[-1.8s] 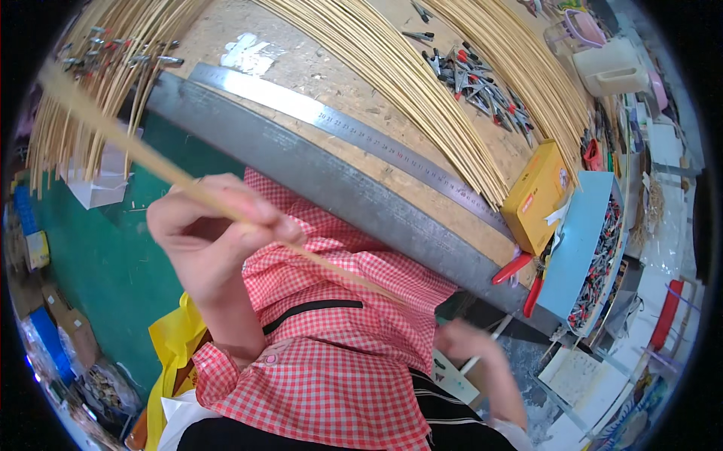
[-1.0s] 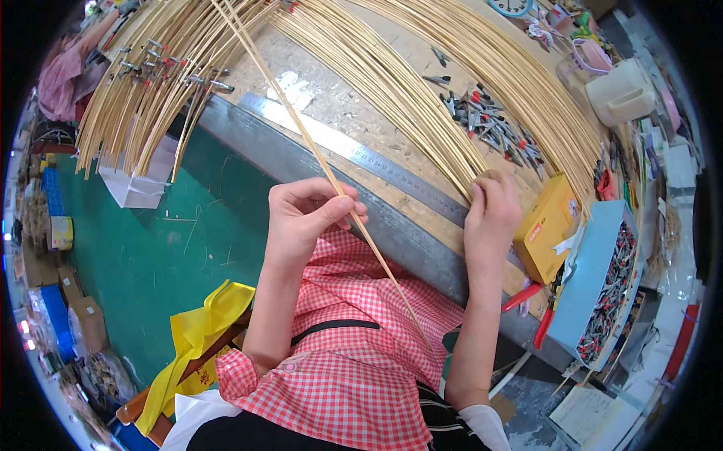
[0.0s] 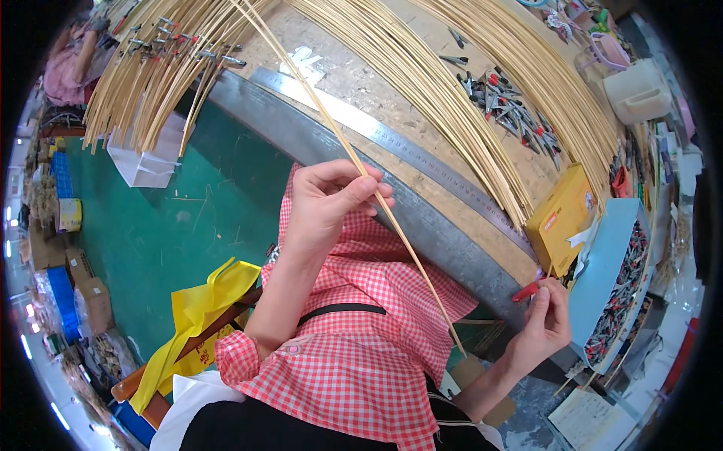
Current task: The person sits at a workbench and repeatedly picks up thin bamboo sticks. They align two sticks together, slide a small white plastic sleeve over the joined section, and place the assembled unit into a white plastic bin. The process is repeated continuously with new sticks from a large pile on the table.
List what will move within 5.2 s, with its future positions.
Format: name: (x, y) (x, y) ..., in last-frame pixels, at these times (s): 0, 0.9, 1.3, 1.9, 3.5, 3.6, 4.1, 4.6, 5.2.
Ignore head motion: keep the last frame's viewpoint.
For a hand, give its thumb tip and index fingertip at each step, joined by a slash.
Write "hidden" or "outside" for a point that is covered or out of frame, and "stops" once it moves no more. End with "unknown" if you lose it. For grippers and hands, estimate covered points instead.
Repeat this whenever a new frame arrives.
bundle of thin bamboo sticks: (360, 169) (335, 163) (355, 160) (697, 255) (487, 72) (485, 69) (547, 127) (554, 150) (554, 158)
small metal spring clip: hidden hidden hidden hidden hidden hidden (445, 213) (472, 206) (474, 205)
left hand: (370, 178)/(375, 174) (347, 171)/(352, 169) (372, 190)/(376, 178) (516, 254)/(534, 234) (384, 175)/(394, 179) (384, 178)/(396, 185) (407, 199)/(416, 196) (416, 210)/(427, 208) (417, 213)/(427, 211)
right hand: (534, 289)/(535, 286) (418, 279)/(424, 265) (409, 271)/(413, 263) (602, 234)/(612, 221) (531, 151)/(535, 144) (533, 153)/(536, 146) (463, 222)/(461, 203) (471, 216)/(468, 198) (474, 214)/(473, 195)

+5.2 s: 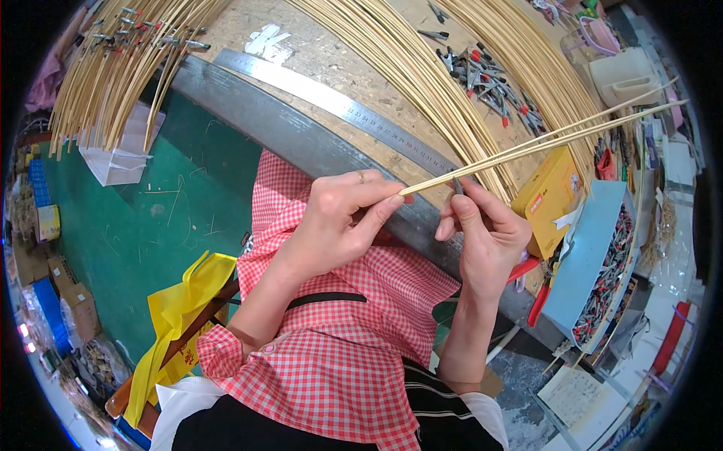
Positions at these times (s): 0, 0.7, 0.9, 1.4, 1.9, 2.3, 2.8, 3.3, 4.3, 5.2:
bundle of thin bamboo sticks: (544, 140) (549, 190) (504, 203) (460, 209) (460, 222) (457, 194) (447, 159) (439, 176) (428, 206) (413, 210)
small metal spring clip: (458, 187) (386, 217) (353, 218) (268, 221) (271, 222) (266, 224) (257, 221) (259, 229) (243, 229) (238, 234)
metal spring clip with red tips: hidden hidden hidden hidden hidden hidden hidden (422, 202) (404, 227) hidden
left hand: (396, 197)/(406, 194) (366, 197)/(377, 173) (378, 216)/(393, 176) (385, 214)/(390, 202) (397, 224)/(403, 210) (384, 203)/(392, 200) (368, 179)/(374, 174) (383, 188)/(388, 179) (373, 192)/(386, 183) (387, 219)/(392, 205)
right hand: (457, 197)/(456, 176) (507, 189)/(499, 175) (402, 208)/(394, 197) (448, 215)/(450, 195) (464, 220)/(463, 214) (476, 175)/(477, 150) (520, 135)/(525, 127) (425, 215)/(421, 187) (496, 209)/(489, 194) (454, 216)/(454, 200)

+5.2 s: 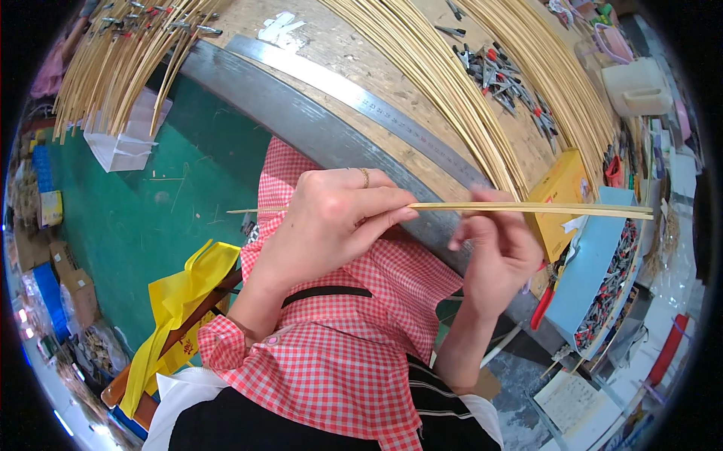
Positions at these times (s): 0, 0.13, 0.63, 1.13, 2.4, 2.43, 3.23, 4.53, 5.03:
bundle of thin bamboo sticks: (427, 206) (420, 213) (423, 232) (412, 190) (400, 198) (400, 198) (403, 199) (442, 172) outside
small metal spring clip: (246, 223) (235, 222) (250, 228) (251, 229) (220, 227) (221, 226) (229, 227) (276, 150) (144, 82)
small metal spring clip: hidden hidden hidden hidden (441, 205) (441, 205) (438, 211) (623, 277) hidden
left hand: (400, 214)/(406, 201) (404, 220)/(409, 207) (427, 236)/(426, 239) (403, 195)/(402, 203) (409, 199)/(406, 198) (408, 199)/(406, 198) (412, 201)/(412, 198) (268, 132)/(273, 112) (126, 98)/(129, 88)
right hand: (468, 215)/(468, 198) (501, 213)/(497, 197) (461, 228)/(461, 224) (511, 127)/(506, 114) (458, 214)/(460, 198) (456, 214)/(458, 197) (444, 218)/(434, 199) (619, 272)/(623, 265) (641, 303)/(636, 243)

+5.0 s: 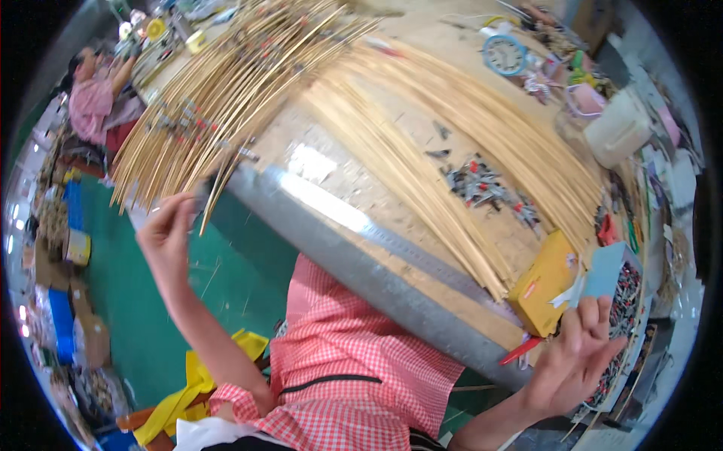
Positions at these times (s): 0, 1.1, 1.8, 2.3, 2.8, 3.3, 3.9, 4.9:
bundle of thin bamboo sticks: hidden hidden hidden hidden (435, 225) (339, 239) (336, 240) (335, 247)
left hand: (187, 203)/(189, 195) (144, 158)/(146, 144) (287, 239)/(297, 226) (320, 250)/(333, 237) (361, 263)/(370, 240) (340, 245)/(351, 240) (341, 246)/(348, 244) (335, 245)/(343, 242)

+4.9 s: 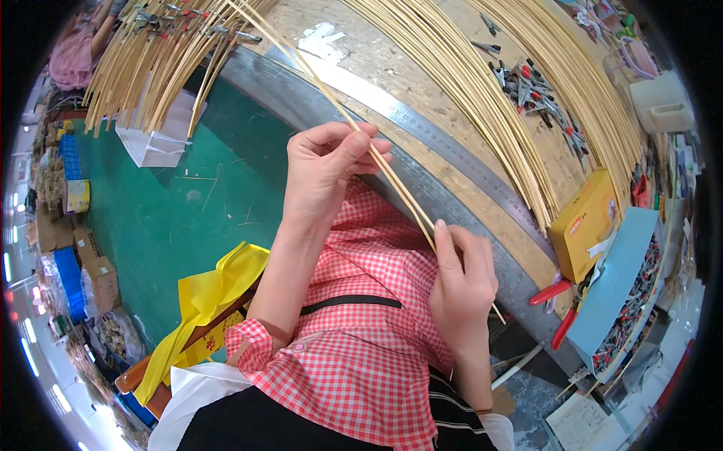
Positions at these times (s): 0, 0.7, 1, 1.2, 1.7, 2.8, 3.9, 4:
bundle of thin bamboo sticks: (360, 135) (365, 143) (367, 142) (366, 141) (363, 138) (357, 149) stops
left hand: (361, 132)/(370, 129) (369, 141)/(376, 141) (374, 144)/(381, 143) (373, 143)/(380, 143) (369, 140)/(376, 140) (362, 140)/(368, 136) (368, 144)/(373, 141) (368, 145)/(373, 141)
right hand: (438, 250)/(440, 222) (530, 183)/(534, 174) (526, 179)/(530, 175) (535, 188)/(537, 183) (576, 284)/(582, 263) (432, 259)/(440, 247) (437, 260)/(442, 257) (436, 261)/(441, 257)

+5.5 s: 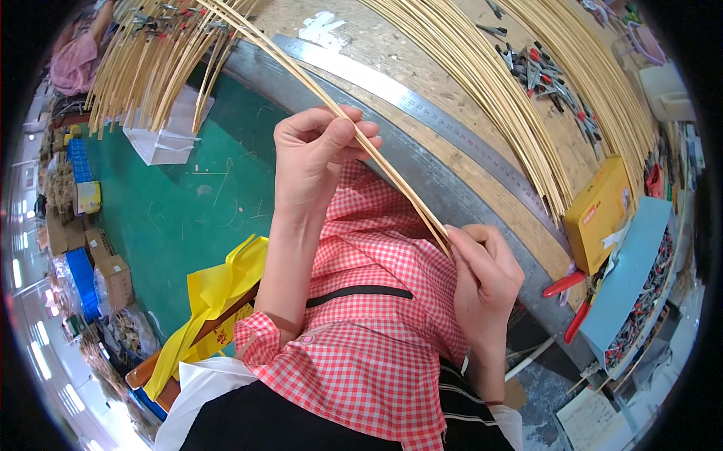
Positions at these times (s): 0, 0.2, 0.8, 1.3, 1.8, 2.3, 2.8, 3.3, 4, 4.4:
bundle of thin bamboo sticks: (343, 118) (344, 121) (350, 120) (352, 123) (385, 126) (387, 126) (400, 121) (523, 99) hidden (660, 221)
left hand: (343, 122)/(352, 116) (342, 121)/(351, 123) (349, 122)/(357, 121) (361, 129)/(368, 124) (405, 155)/(406, 150) (409, 160)/(410, 156) (422, 162)/(420, 154) (449, 205)/(457, 178) (544, 213)/(558, 196) (473, 208)/(486, 194)
right hand: (461, 248)/(455, 229) (466, 250)/(459, 227) (465, 253)/(457, 231) (456, 250)/(453, 230) (437, 235)/(440, 225) (436, 241)/(439, 234) (432, 242)/(440, 237) (481, 191)/(484, 190) (650, 198)/(650, 184) (518, 202)/(530, 201)

